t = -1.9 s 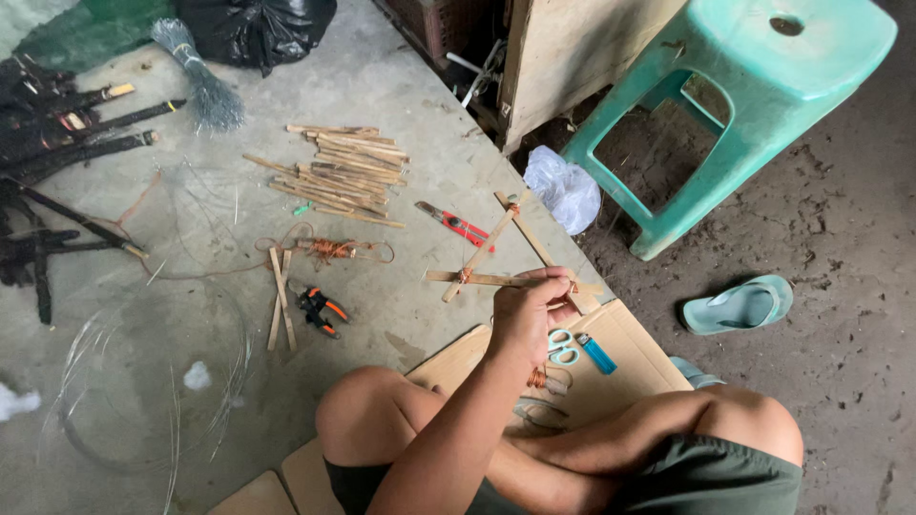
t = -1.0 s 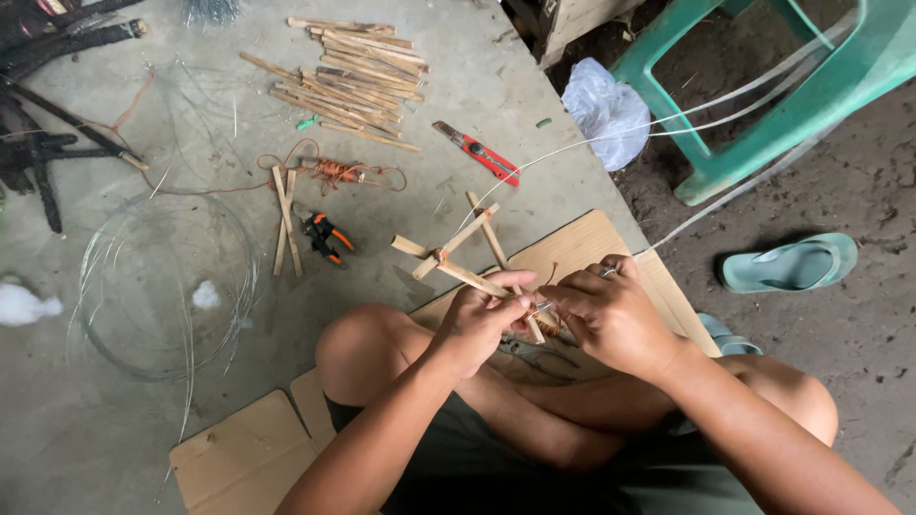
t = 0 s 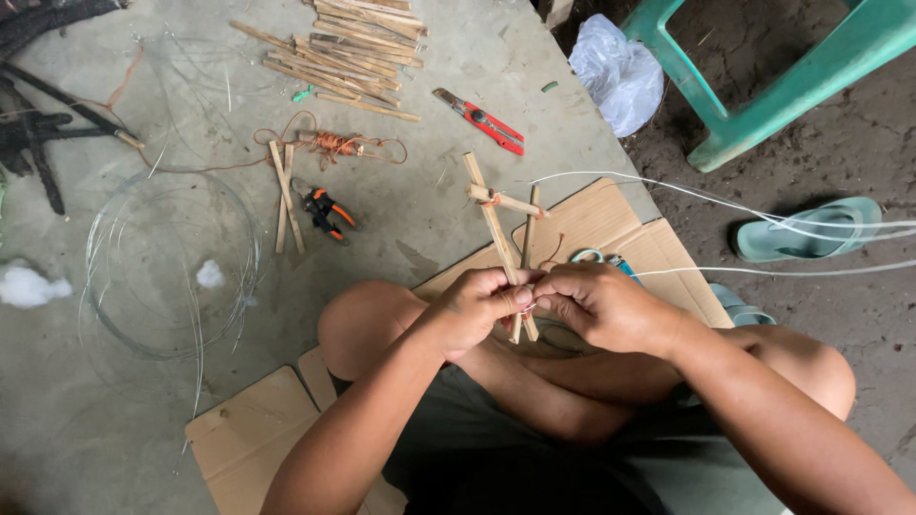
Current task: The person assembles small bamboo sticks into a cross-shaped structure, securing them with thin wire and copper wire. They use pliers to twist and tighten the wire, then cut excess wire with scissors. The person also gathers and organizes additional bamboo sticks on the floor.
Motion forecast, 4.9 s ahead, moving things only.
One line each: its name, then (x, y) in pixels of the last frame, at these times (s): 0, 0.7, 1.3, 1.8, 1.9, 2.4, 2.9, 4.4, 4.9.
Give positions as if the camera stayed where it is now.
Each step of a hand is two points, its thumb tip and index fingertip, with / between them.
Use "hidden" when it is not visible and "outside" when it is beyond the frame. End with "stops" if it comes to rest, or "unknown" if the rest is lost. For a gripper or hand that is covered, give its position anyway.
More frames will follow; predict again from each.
triangular bamboo stick frame: (508, 243) (502, 236) (501, 240) (506, 230) (511, 227) (514, 233) (475, 187) (486, 202) (499, 207)
gray metal pliers: (547, 344) (547, 344) (547, 344) (547, 344) (547, 344) (547, 344) (547, 344) (525, 315) (543, 315)
long thin silver hanger wire: (780, 223) (791, 192) (782, 228) (786, 202) (792, 198) (783, 243) (742, 193) (699, 213) (712, 267)
left hand: (530, 293)/(546, 285) (522, 285)/(543, 270) (526, 293)/(540, 271) (532, 295)/(542, 267) (527, 296)/(538, 273) (525, 301)/(533, 291) (494, 259)/(501, 245) (467, 258)/(477, 247) (476, 265)/(485, 251)
right hand: (546, 307)/(532, 297) (541, 305)/(529, 292) (543, 315)/(536, 303) (547, 310)/(540, 298) (547, 309)/(542, 296) (551, 324)/(546, 310) (558, 327)/(554, 314) (528, 329)/(506, 323) (549, 328)/(529, 328)

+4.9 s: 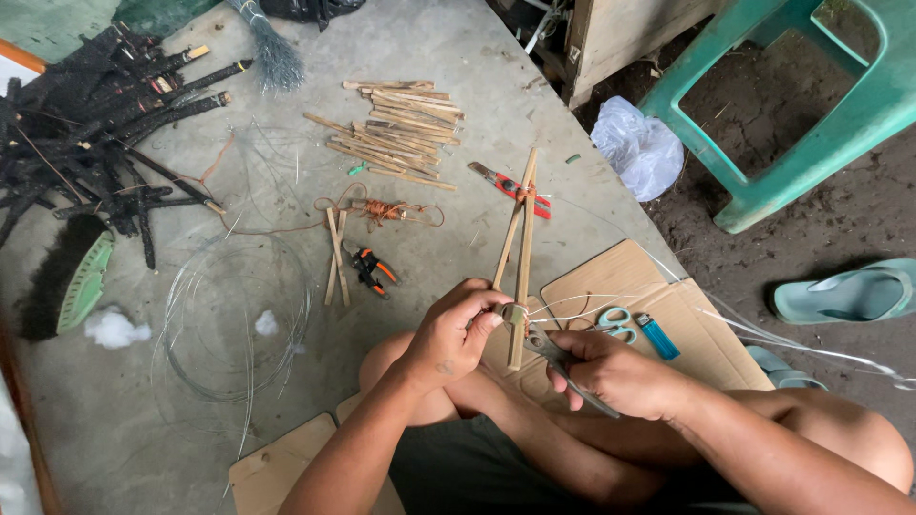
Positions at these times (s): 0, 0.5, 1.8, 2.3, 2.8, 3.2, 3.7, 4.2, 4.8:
triangular bamboo stick frame: (518, 260) (501, 253) (500, 264) (514, 252) (509, 262) (505, 268) (516, 280) (529, 266) (514, 287)
gray metal pliers: (561, 365) (541, 336) (544, 338) (577, 401) (560, 391) (555, 390) (562, 398) (555, 388) (540, 358)
long thin silver hanger wire: (723, 319) (729, 289) (724, 311) (739, 281) (778, 327) (759, 359) (751, 380) (741, 340) (736, 427)
left hand: (496, 313)/(505, 300) (502, 311)/(509, 301) (503, 311)/(509, 309) (511, 324)/(521, 314) (516, 330)/(527, 323) (519, 334)/(531, 327) (517, 344)/(532, 335) (513, 338)/(524, 329) (505, 331)/(511, 334)
right hand: (567, 378)/(547, 377) (561, 353)/(541, 339) (582, 358)/(559, 306) (608, 444)/(555, 399) (595, 434)/(522, 397) (586, 435)/(518, 399) (590, 440)/(525, 409) (573, 439)/(550, 414) (585, 381)/(564, 348)

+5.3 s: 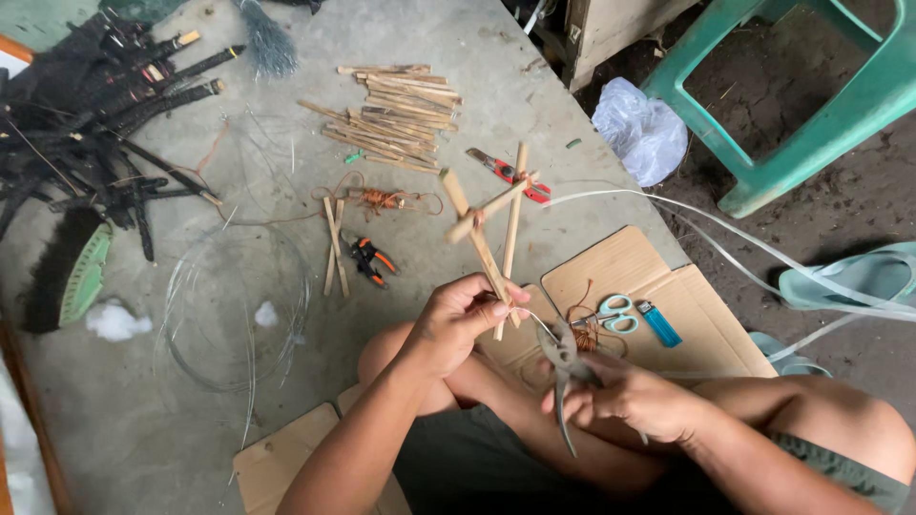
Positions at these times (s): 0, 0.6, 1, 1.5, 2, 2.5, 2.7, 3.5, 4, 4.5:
triangular bamboo stick frame: (495, 236) (531, 256) (533, 260) (521, 248) (512, 250) (515, 237) (514, 235) (528, 268) (539, 267) (534, 264)
gray metal pliers: (567, 366) (561, 366) (564, 360) (548, 340) (548, 325) (564, 376) (573, 393) (573, 382) (564, 376) (556, 351)
long thin silver hanger wire: (766, 250) (779, 372) (771, 374) (755, 328) (714, 286) (752, 244) (770, 244) (750, 360) (752, 351) (747, 317)
left hand: (506, 306)/(516, 295) (509, 308)/(528, 303) (512, 316)/(528, 308) (513, 315)/(521, 303) (515, 301)/(521, 301) (517, 304)/(526, 299) (514, 305)/(529, 296) (524, 324)/(537, 316) (521, 319)/(532, 304) (515, 330)/(528, 324)
right hand: (585, 413)/(540, 369) (594, 406)/(531, 368) (588, 396)/(539, 369) (566, 374)/(553, 362) (585, 345)/(579, 327) (567, 408)/(547, 384) (612, 440)/(537, 395) (607, 426)/(531, 387) (593, 430)/(557, 403) (561, 396)/(560, 376)

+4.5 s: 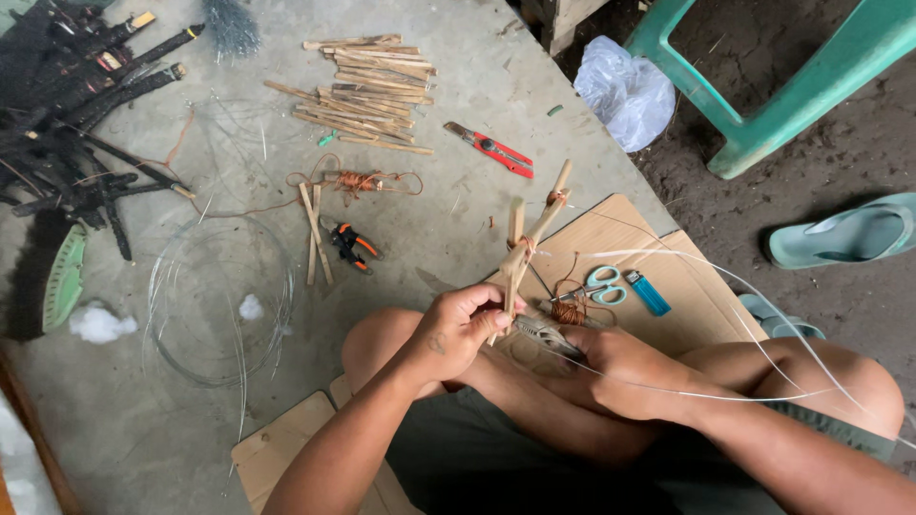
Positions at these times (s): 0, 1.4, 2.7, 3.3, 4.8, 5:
triangular bamboo stick frame: (524, 250) (491, 241) (515, 243) (419, 174) (623, 175) (613, 163)
gray metal pliers: (551, 338) (557, 362) (576, 354) (576, 333) hidden (583, 350)
long thin silver hanger wire: (744, 293) (779, 268) (769, 266) (786, 36) hidden outside
left hand: (508, 319)/(520, 312) (510, 304)/(520, 294) (514, 305)/(528, 298) (461, 236)/(467, 222) (602, 201)/(614, 213) (586, 201)/(602, 206)
right hand: (558, 382)/(557, 362) (583, 413)/(513, 360) (616, 413)/(538, 364) (589, 360)/(579, 358) unknown

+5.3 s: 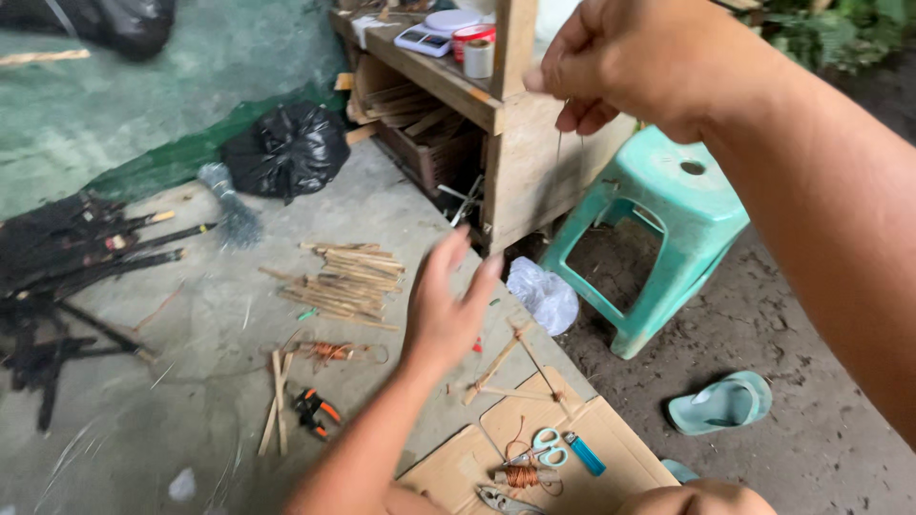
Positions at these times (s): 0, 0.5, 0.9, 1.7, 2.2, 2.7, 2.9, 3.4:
triangular bamboo stick frame: (515, 375) (528, 327) (541, 395) (514, 397) (517, 431) (517, 437) (517, 430) (517, 428)
long thin silver hanger wire: (561, 179) (594, 176) (602, 203) (588, 194) (605, 226) (620, 255) (598, 255) (579, 221)
left hand: (494, 269)/(462, 234) (626, 49)/(617, 65) (657, 50)/(660, 84) (655, 39)/(649, 81) unknown
right hand: (541, 68)/(554, 82) (590, 242)/(590, 202) (529, 355)/(521, 332) (482, 417)/(469, 373) (490, 456)/(458, 419) (490, 453)/(454, 423) (495, 456)/(459, 426) (499, 451)/(465, 420)

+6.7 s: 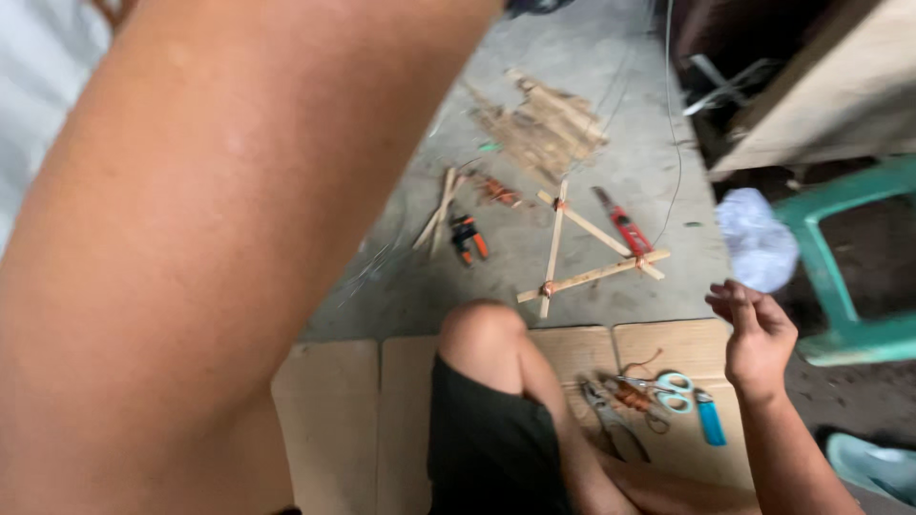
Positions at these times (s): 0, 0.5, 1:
triangular bamboo stick frame: hidden (321, 279) (135, 472)
right hand: (738, 291)/(725, 286) (623, 352)/(616, 342) (597, 389)/(602, 375)

